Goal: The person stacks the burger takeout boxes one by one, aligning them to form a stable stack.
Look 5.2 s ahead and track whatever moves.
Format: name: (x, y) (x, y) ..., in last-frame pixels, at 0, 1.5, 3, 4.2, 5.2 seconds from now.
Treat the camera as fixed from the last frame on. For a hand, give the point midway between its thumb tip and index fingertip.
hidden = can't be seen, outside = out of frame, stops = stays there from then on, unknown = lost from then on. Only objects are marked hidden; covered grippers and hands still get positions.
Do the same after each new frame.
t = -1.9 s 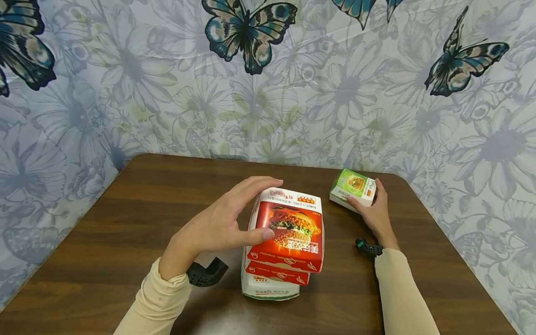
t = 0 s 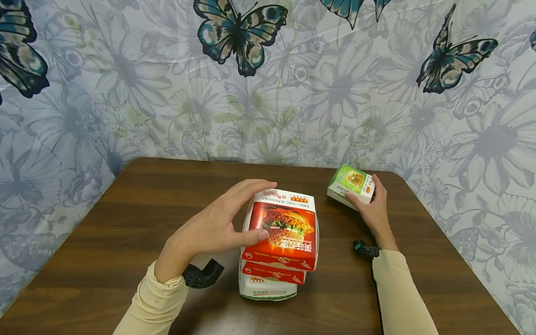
green and white burger box: (351, 186) (352, 177) (355, 171) (355, 165) (355, 162)
left hand: (272, 211) (271, 206) (265, 210) (264, 212) (262, 219)
right hand: (364, 185) (364, 176) (367, 171) (368, 164) (369, 163)

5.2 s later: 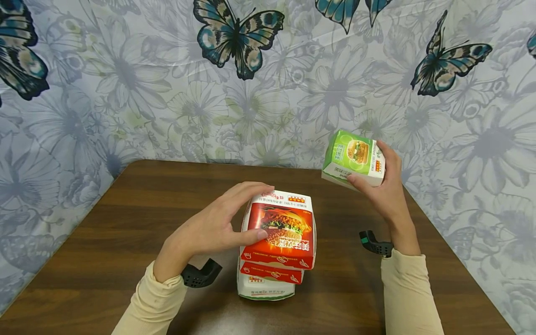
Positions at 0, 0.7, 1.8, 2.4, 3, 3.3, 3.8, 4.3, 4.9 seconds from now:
green and white burger box: (353, 159) (352, 156) (348, 159) (343, 161) (330, 171) (322, 178) (311, 184) (303, 188) (292, 189)
left hand: (270, 215) (270, 212) (269, 212) (269, 213) (266, 206) (264, 204) (262, 195) (257, 191) (252, 194)
right hand: (366, 160) (366, 157) (362, 161) (356, 164) (343, 174) (336, 182) (325, 188) (315, 192) (309, 195)

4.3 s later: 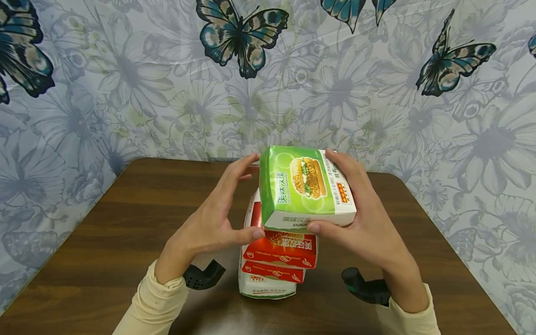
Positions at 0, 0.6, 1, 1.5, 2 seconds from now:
green and white burger box: (306, 188) (295, 189) (292, 192) (288, 196) (289, 197)
left hand: (260, 191) (255, 194) (250, 196) stops
right hand: (319, 192) (312, 196) (309, 198) (305, 201) (304, 201)

